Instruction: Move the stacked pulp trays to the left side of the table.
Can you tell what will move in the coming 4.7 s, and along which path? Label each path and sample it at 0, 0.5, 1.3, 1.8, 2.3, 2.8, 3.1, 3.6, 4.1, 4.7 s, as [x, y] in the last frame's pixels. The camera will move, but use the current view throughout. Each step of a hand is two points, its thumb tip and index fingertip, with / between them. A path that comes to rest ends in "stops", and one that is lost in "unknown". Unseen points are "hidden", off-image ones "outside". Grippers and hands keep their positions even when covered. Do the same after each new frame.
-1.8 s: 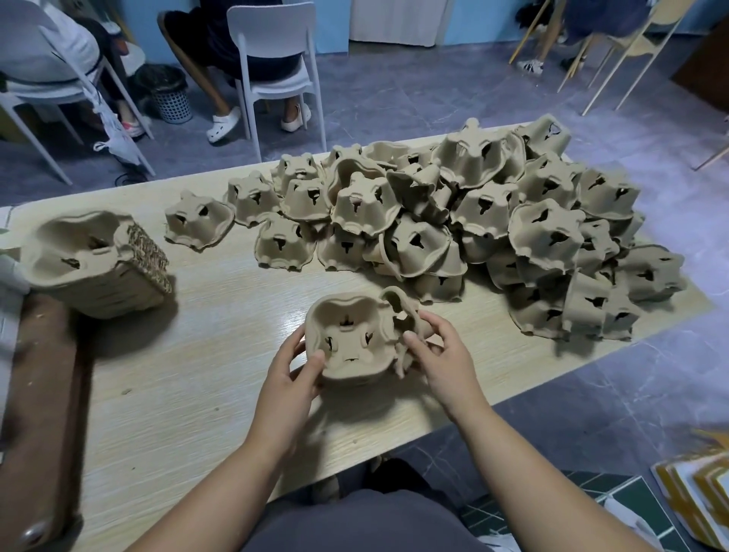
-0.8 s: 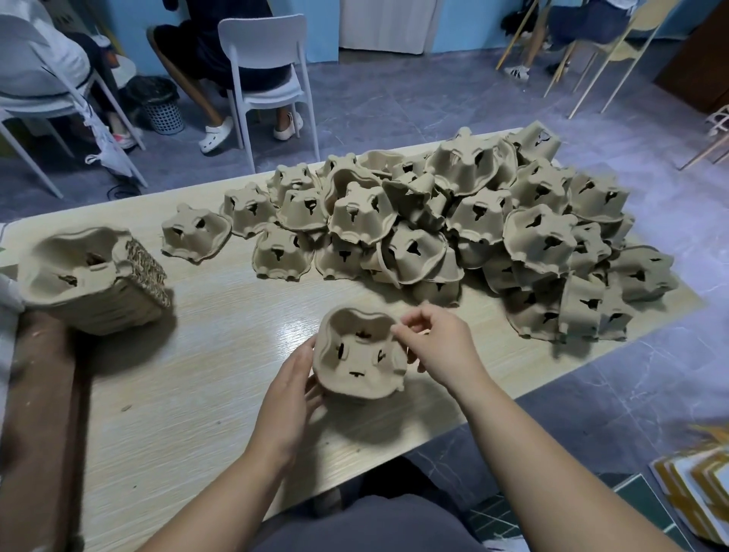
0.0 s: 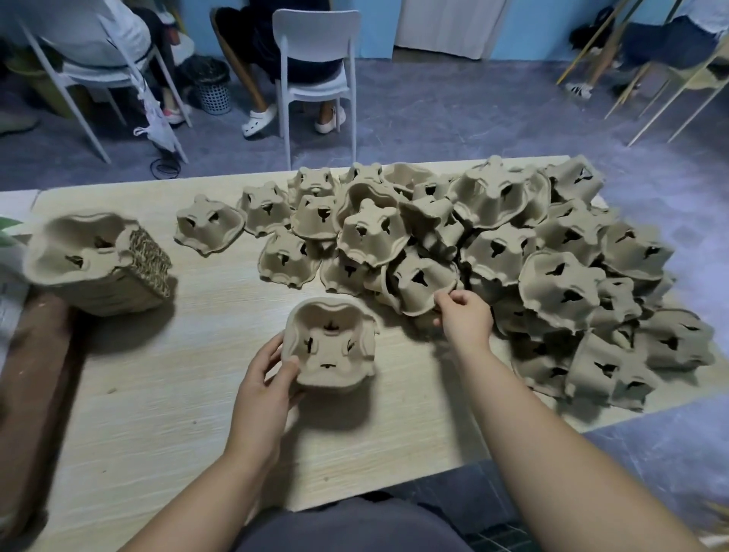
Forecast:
stack of nested pulp trays: [330, 344] [317, 349] [293, 352] [286, 350] [304, 348] [306, 346] [305, 347] [296, 362] [308, 349] [310, 350]
brown pulp cup tray: [423, 281] [391, 373] [374, 401] [329, 335] [302, 342] hidden hidden hidden hidden hidden
brown pulp cup tray: [371, 232] [371, 232] [371, 232] [371, 232] [371, 232] [366, 227] [379, 210] [323, 317] [306, 343] hidden
left hand: [294, 356]/[290, 329] [277, 356]/[274, 332] [252, 360]/[250, 337] [251, 349]/[266, 331] [266, 352]/[264, 332] [266, 350]/[266, 330] [265, 347]/[265, 328] [263, 351]/[271, 336] [271, 348]/[269, 329] [273, 349]/[271, 326]
right hand: [440, 294]/[439, 302] [415, 379]/[416, 375] [380, 373]/[382, 366] [366, 343]/[369, 340] [354, 314]/[367, 307] [375, 261]/[382, 257] [397, 229]/[404, 231] [367, 334]/[378, 337] [340, 366]/[350, 351] [442, 247]/[447, 259]

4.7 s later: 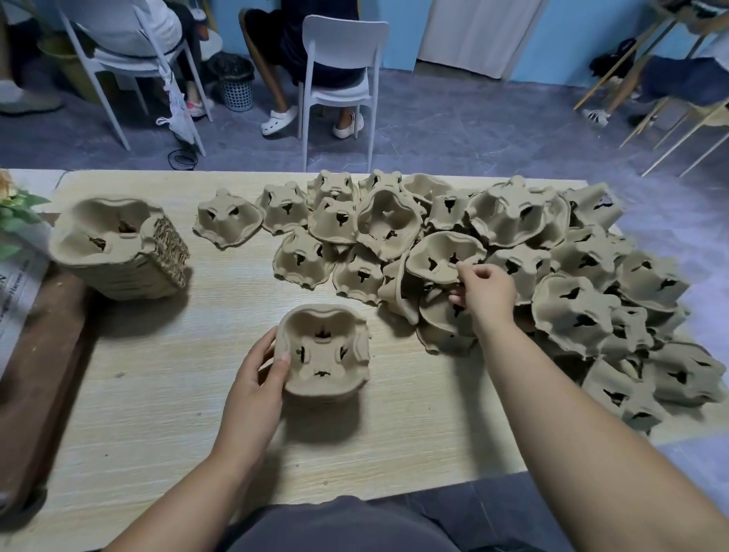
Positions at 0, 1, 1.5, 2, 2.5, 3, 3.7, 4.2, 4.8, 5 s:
brown pulp cup tray: [444, 257] [323, 348] hidden hidden hidden hidden hidden hidden hidden hidden
brown pulp cup tray: [444, 310] [444, 310] [448, 301] [436, 329] [402, 383] [404, 391] [320, 350] hidden hidden hidden
brown pulp cup tray: [398, 287] [398, 287] [398, 287] [398, 287] [398, 287] [398, 287] [398, 287] [401, 282] [382, 321] [385, 320]
left hand: [286, 347]/[286, 324] [288, 357]/[284, 328] [288, 356]/[282, 327] [288, 357]/[284, 327] [290, 357]/[280, 326] [286, 358]/[280, 330] [254, 349]/[281, 330] [282, 355]/[281, 332] stops
right hand: [459, 260]/[463, 273] [358, 355]/[368, 355] [444, 327]/[452, 325] [459, 351]/[472, 351] [407, 400]/[429, 390] [396, 355]/[389, 334] [358, 349]/[364, 344] [382, 307]/[400, 297] [394, 304]/[394, 303] [396, 301]/[405, 280]

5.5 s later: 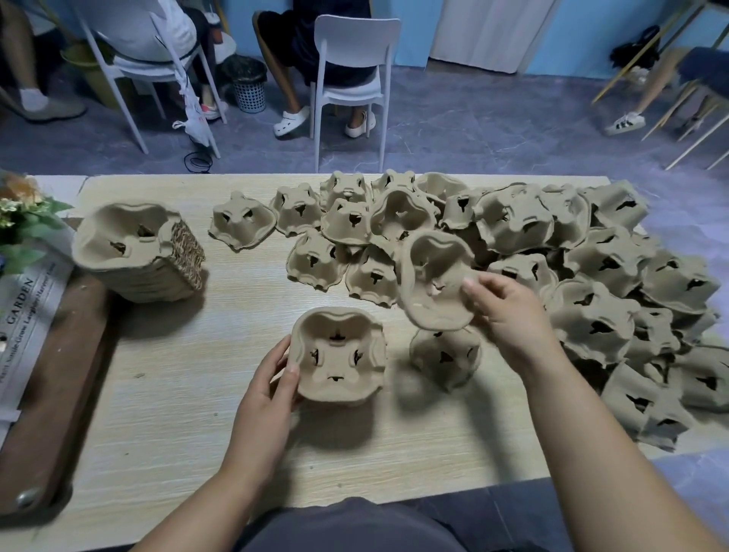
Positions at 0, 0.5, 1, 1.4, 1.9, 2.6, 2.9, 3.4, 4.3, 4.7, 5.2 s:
stack of nested pulp trays: [337, 356] [334, 357] [338, 355] [337, 354] [338, 355] [335, 356] [336, 355] [337, 356] [335, 352] [322, 292] [323, 291]
brown pulp cup tray: [437, 280] [335, 348] hidden hidden hidden hidden hidden hidden hidden hidden hidden
brown pulp cup tray: [445, 356] [445, 356] [444, 356] [435, 351] [405, 368] [405, 364] [402, 364] [446, 307] [325, 355] hidden hidden
left hand: [294, 360]/[295, 334] [271, 352]/[300, 335] [296, 362]/[299, 340] [296, 363]/[298, 340] [296, 361]/[295, 338] [297, 364]/[299, 342] [296, 363]/[297, 340] [297, 364]/[299, 341] [304, 364]/[297, 333] [291, 298]/[283, 276] [290, 299]/[283, 275]
right hand: [463, 280]/[456, 277] [368, 344]/[379, 340] [433, 355]/[454, 330] [428, 354]/[448, 317] [406, 354]/[396, 339] [425, 338]/[428, 347] [409, 353]/[420, 341] [484, 306]/[481, 308] [370, 361]/[374, 327] [355, 288]/[353, 262] [397, 250]/[398, 259]

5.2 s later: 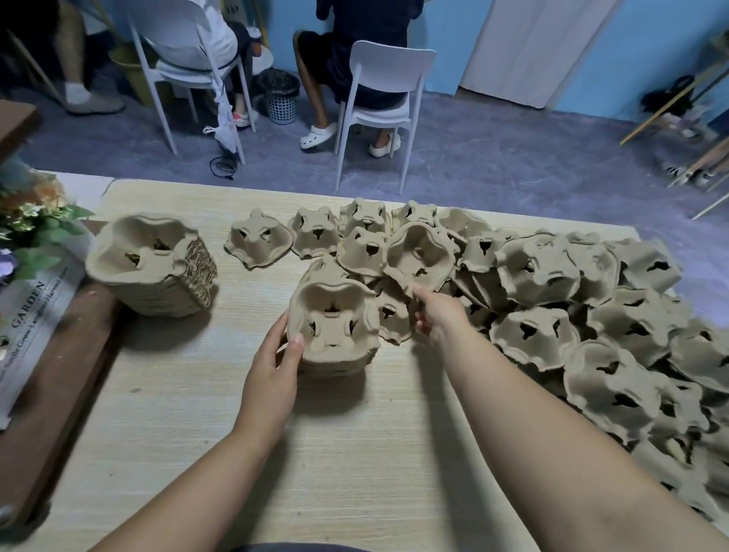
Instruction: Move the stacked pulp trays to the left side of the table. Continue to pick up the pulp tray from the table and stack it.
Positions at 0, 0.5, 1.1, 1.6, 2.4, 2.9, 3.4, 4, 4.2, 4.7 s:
stack of nested pulp trays: [333, 327] [332, 328] [330, 328] [334, 326] [144, 349] [116, 339] [114, 331] [113, 339] stops
brown pulp cup tray: [418, 257] [411, 288] [332, 315] hidden hidden hidden hidden hidden hidden hidden
left hand: [298, 332]/[293, 306] [298, 333]/[293, 308] [309, 331]/[299, 308] [324, 353]/[298, 311] [160, 398]/[102, 346] [111, 392]/[72, 341] [107, 381]/[69, 333] [119, 388]/[60, 339] [122, 392]/[69, 357] [304, 386]/[304, 364]
right hand: [413, 287]/[413, 297] [444, 261]/[438, 261] [349, 282]/[363, 279] [369, 374]/[374, 322] [189, 384]/[196, 345] [169, 379]/[185, 346] [167, 370]/[183, 343] [160, 375]/[176, 348] [168, 375]/[180, 345] [387, 357]/[391, 332]

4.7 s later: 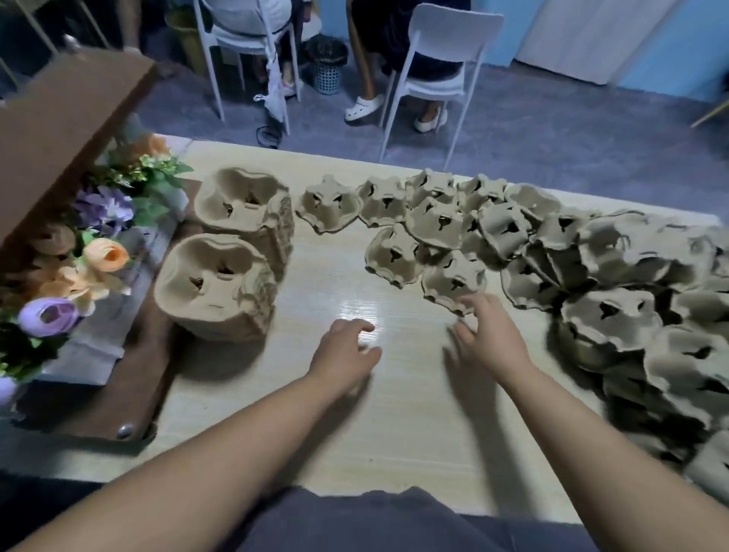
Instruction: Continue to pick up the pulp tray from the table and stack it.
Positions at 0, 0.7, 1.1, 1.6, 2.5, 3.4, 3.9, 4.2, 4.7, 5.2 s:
brown pulp cup tray: [395, 255] [406, 252] [383, 319] [398, 330] [350, 323] [401, 362] [403, 364] [406, 365] [415, 375] [400, 331]
brown pulp cup tray: [453, 280] [451, 288] [459, 340] [459, 346] [442, 366] [500, 358] [505, 357] [468, 355] [416, 367] [397, 326]
left hand: [376, 346]/[373, 327] [413, 262]/[399, 234] [389, 338]/[379, 295] [404, 321]/[394, 306] [335, 291]/[348, 261] [370, 354]/[373, 342] [370, 358]/[375, 348] [377, 356]/[386, 358] [393, 371]/[390, 363] [374, 324]/[369, 303]
right hand: [456, 326]/[459, 303] [457, 303]/[468, 264] [464, 361]/[473, 315] [454, 349]/[463, 312] [439, 383]/[435, 336] [541, 353]/[545, 357] [535, 352]/[539, 360] [495, 358]/[493, 357] [449, 360]/[460, 356] [442, 302]/[447, 277]

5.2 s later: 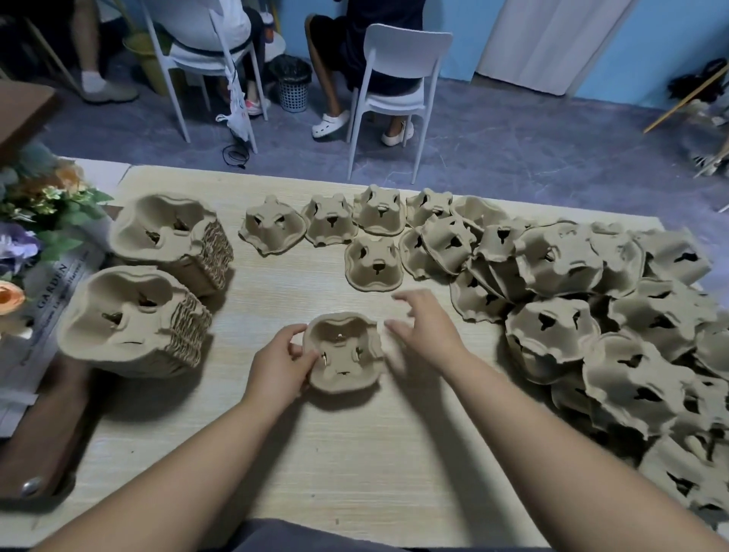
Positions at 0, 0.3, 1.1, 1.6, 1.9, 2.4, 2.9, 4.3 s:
brown pulp cup tray: [343, 355] [338, 347] [327, 369] [359, 387] [362, 394] [364, 402] [380, 413] [519, 467]
brown pulp cup tray: [343, 349] [338, 343] [327, 365] [359, 383] [362, 391] [365, 399] [380, 409] hidden
brown pulp cup tray: [374, 262] [368, 262] [407, 338] [457, 386] [448, 382] [450, 427] [476, 381] [517, 458]
left hand: [315, 349]/[310, 327] [311, 341]/[306, 320] [302, 372]/[296, 340] [333, 388]/[333, 354] [335, 395]/[335, 361] [339, 403]/[334, 368] [353, 413]/[352, 377] [489, 459]/[492, 421]
right hand: [386, 322]/[392, 296] [357, 272]/[369, 235] [412, 330]/[420, 309] [487, 362]/[489, 353] [432, 374]/[441, 332] [468, 399]/[483, 371] [501, 383]/[503, 369] [558, 488]/[565, 472]

